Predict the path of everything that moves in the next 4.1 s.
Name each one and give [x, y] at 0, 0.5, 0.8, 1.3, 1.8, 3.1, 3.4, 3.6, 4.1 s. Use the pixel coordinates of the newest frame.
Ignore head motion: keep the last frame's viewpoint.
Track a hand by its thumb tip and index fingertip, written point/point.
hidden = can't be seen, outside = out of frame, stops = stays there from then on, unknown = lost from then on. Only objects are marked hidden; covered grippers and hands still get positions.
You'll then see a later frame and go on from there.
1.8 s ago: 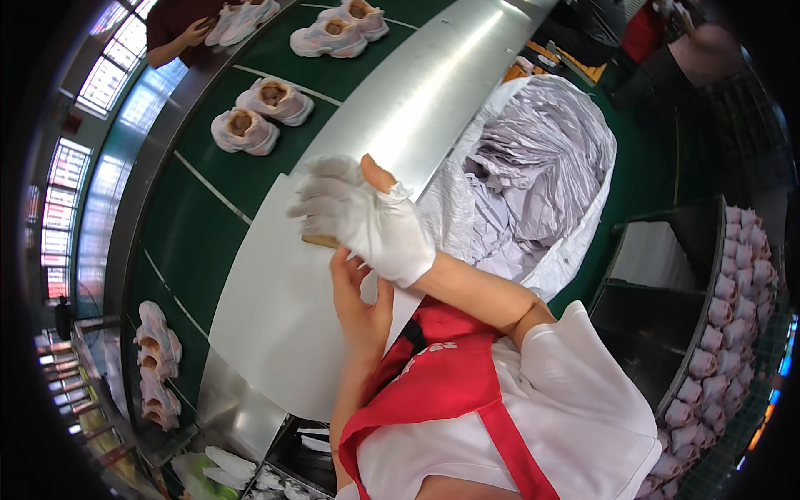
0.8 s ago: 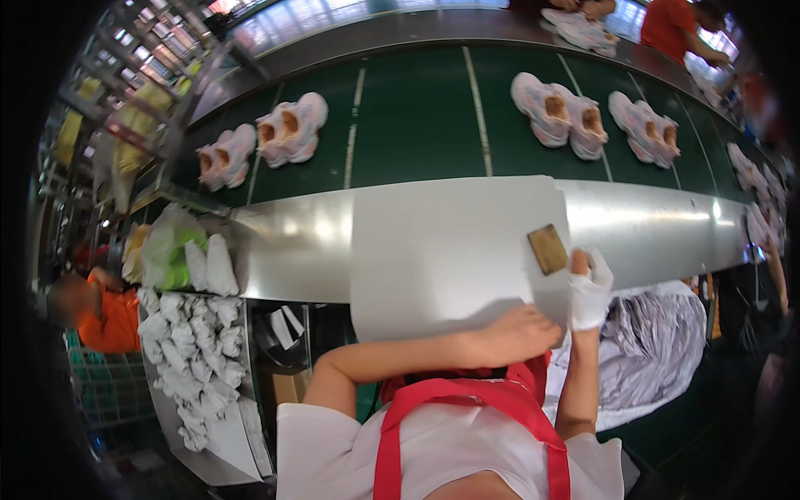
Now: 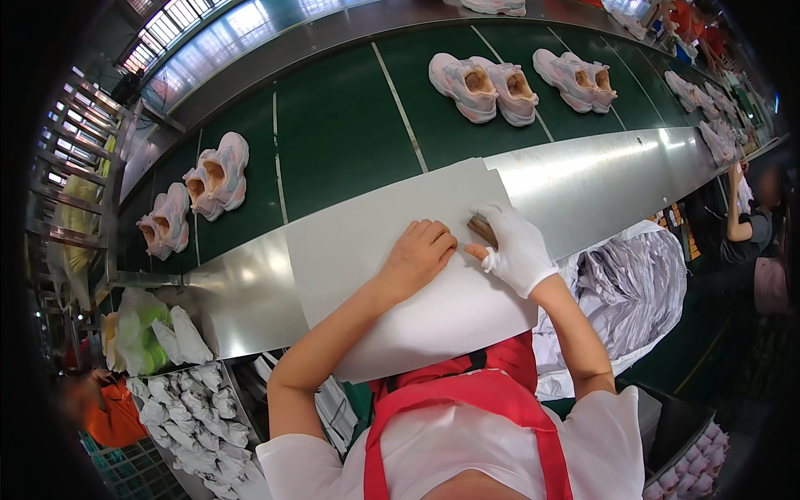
small brown rectangular block: [482, 229] [471, 244] [471, 244] [471, 244] [471, 244] [445, 255] [462, 234] [449, 256] [470, 240]
white paper sheet: [400, 269] [400, 269] [400, 269] [400, 269] [400, 269] [400, 269] [400, 269] [382, 276] [398, 329]
left hand: [449, 250]/[451, 245] [493, 278]/[501, 263] [513, 278]/[522, 262] [523, 291]/[513, 280] [504, 311]/[505, 310] [421, 278]/[424, 264] [422, 271]/[428, 259] [423, 269]/[435, 252] [404, 302]/[405, 297]
right hand: [481, 231]/[486, 206] [479, 212]/[485, 179] [476, 208]/[476, 158] [528, 185]/[514, 141] [479, 228]/[492, 173] [450, 262]/[463, 229] [467, 247]/[465, 222] [460, 267]/[451, 248] [478, 243]/[483, 218]

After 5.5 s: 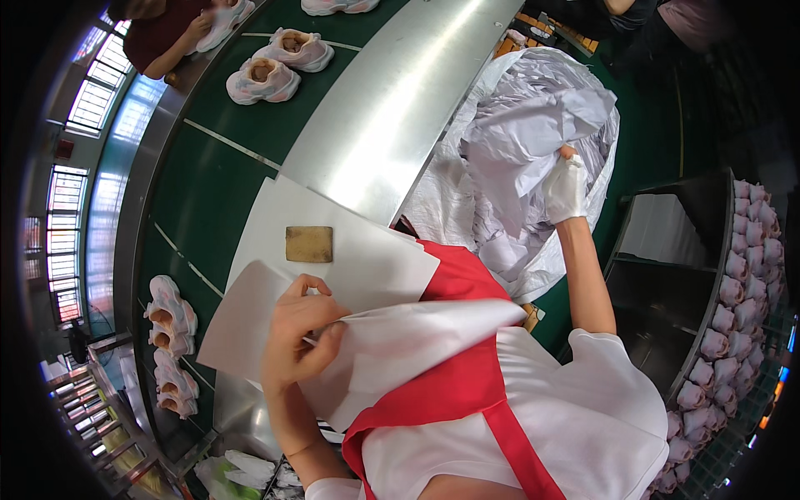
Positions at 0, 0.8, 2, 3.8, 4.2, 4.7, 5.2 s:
white paper sheet: [356, 340] [334, 345] [340, 331] [314, 326] [267, 303] [244, 317] [228, 329]
crumpled lavender tissue paper: [525, 144] [275, 269] [271, 305] [323, 368] [242, 312] [214, 330] hidden
left hand: [343, 332]/[341, 324] [235, 345]/[212, 312] [259, 327]/[241, 318] [241, 311]/[265, 284] [261, 318]/[247, 300] [206, 328]/[209, 310] [187, 331]/[205, 324]
right hand: [554, 147]/[543, 140] [496, 189]/[510, 184] [257, 273]/[242, 264] [311, 377]/[275, 365] [267, 345]/[232, 290] [255, 346]/[223, 317] [239, 355]/[216, 322]

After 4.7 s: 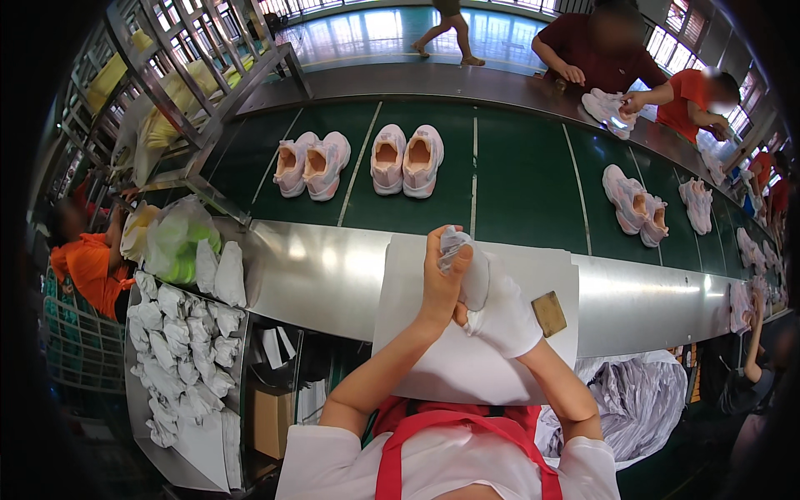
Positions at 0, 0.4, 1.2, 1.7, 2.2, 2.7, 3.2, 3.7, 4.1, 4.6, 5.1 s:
small brown rectangular block: [549, 314] [549, 314] [549, 314] [549, 314] [549, 314] [542, 310] [536, 305] [528, 326] [553, 316] [559, 319] [544, 319]
white paper sheet: [466, 272] [439, 252] [489, 238] [451, 189] [452, 190] [458, 188] stops
white paper sheet: [462, 356] [462, 356] [462, 356] [462, 356] [462, 356] [462, 356] [462, 356] [483, 308] [475, 331] [490, 351] [514, 360]
left hand: [465, 244]/[459, 232] [431, 207]/[438, 225] [428, 198]/[424, 190] [453, 169]/[447, 159] [459, 178]/[454, 169] [461, 171]/[459, 162] [505, 314]/[509, 309] [501, 322]/[510, 317] [493, 319]/[495, 315] [501, 328]/[502, 326] [513, 323]/[499, 322]
right hand: [460, 300]/[473, 257] [440, 283]/[457, 245] [501, 267]/[510, 257] [462, 201]/[475, 190] [454, 198]/[465, 191] [468, 172]/[470, 167] [537, 315]/[552, 293] [531, 329]/[532, 322] [550, 320]/[559, 311] [549, 319]/[553, 309] [580, 393]/[576, 393]

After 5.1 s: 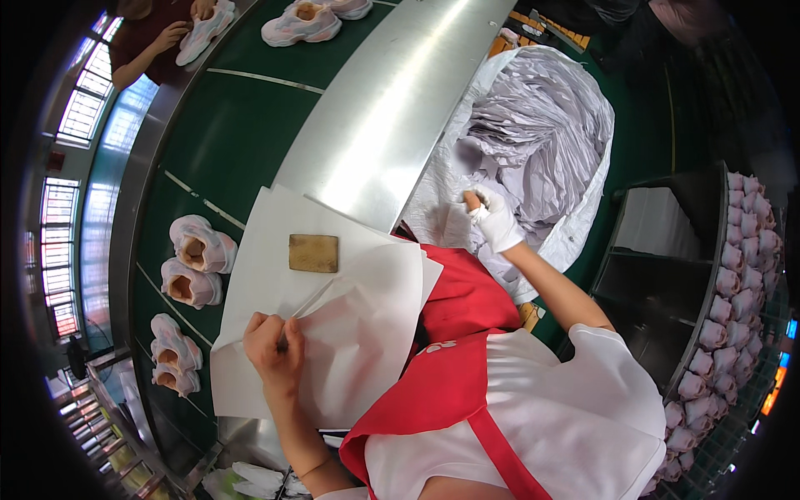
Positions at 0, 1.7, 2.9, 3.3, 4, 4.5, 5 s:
white paper sheet: [325, 350] [372, 351] [377, 378] [330, 364] [275, 404] [310, 407] [322, 418]
crumpled lavender tissue paper: hidden [428, 210] [420, 307] [448, 321] [215, 373] [262, 366] [273, 386]
left hand: [296, 316]/[285, 338] [425, 354]/[402, 349] [401, 357]/[381, 348] [428, 379]/[418, 365] [239, 381]/[211, 385] [249, 410]/[184, 399] [220, 390]/[260, 327]
right hand: [466, 203]/[465, 203] [479, 207]/[464, 187] [524, 199]/[520, 198] [508, 193]/[492, 195] [398, 462]/[348, 110] [288, 411]/[249, 346] [337, 445]/[318, 467]

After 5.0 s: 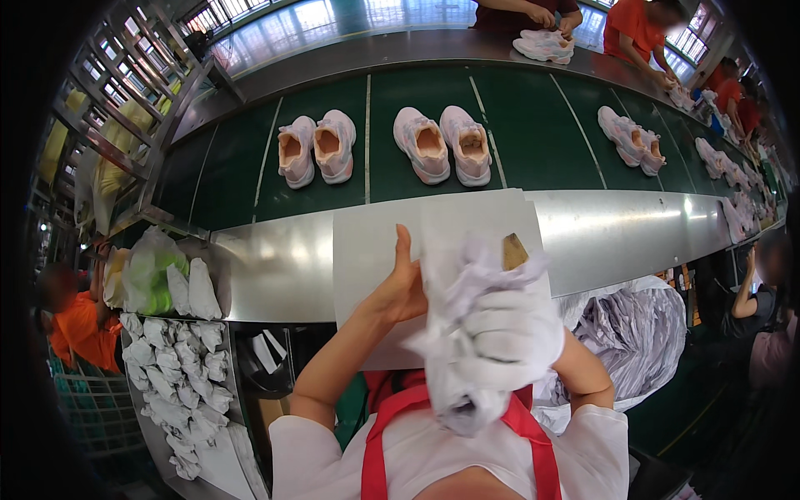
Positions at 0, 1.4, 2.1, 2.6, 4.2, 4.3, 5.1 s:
small brown rectangular block: [514, 252] [514, 252] [514, 252] [514, 252] [486, 246] [495, 246] [484, 264]
white paper sheet: [469, 331] [385, 188] [417, 138] [419, 142] hidden hidden hidden
white paper sheet: [369, 262] [369, 262] [369, 262] [369, 262] [446, 314] [454, 319] [480, 357]
left hand: [396, 220]/[465, 237] [392, 152]/[398, 173] [432, 131]/[427, 133] [428, 148]/[428, 137] [437, 282]/[445, 280] [439, 285]/[441, 284] [473, 348]/[474, 333]
right hand: [485, 357]/[463, 357] [411, 231]/[419, 181] [430, 159]/[434, 150] [439, 148]/[440, 136] [486, 252]/[494, 231] [503, 252]/[513, 231] [519, 390]/[527, 390]

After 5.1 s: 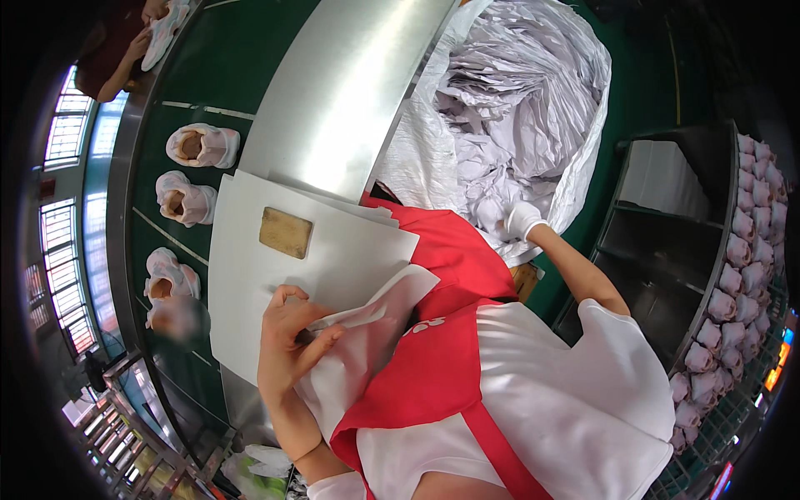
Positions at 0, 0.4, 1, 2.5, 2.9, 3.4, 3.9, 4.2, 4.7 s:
white paper sheet: [356, 337] [363, 341] [317, 437] outside outside outside outside [201, 481] [224, 480]
crumpled lavender tissue paper: [500, 206] [494, 126] [307, 351] [218, 315] [216, 315] [174, 392] [224, 365] hidden hidden
left hand: [347, 332]/[332, 320] [355, 342]/[363, 334] [210, 335]/[202, 329] [270, 360]/[257, 361] [235, 367]/[228, 377] [206, 397]/[170, 407] [232, 405]/[167, 390] [282, 354]/[226, 331] [199, 348]/[227, 300]
right hand: [498, 214]/[505, 205] [510, 151]/[507, 146] [474, 206]/[469, 201] [268, 326]/[231, 274] [239, 314]/[220, 294] [263, 419]/[165, 302] [261, 408]/[221, 353] [230, 391]/[203, 358] [307, 408]/[295, 421]

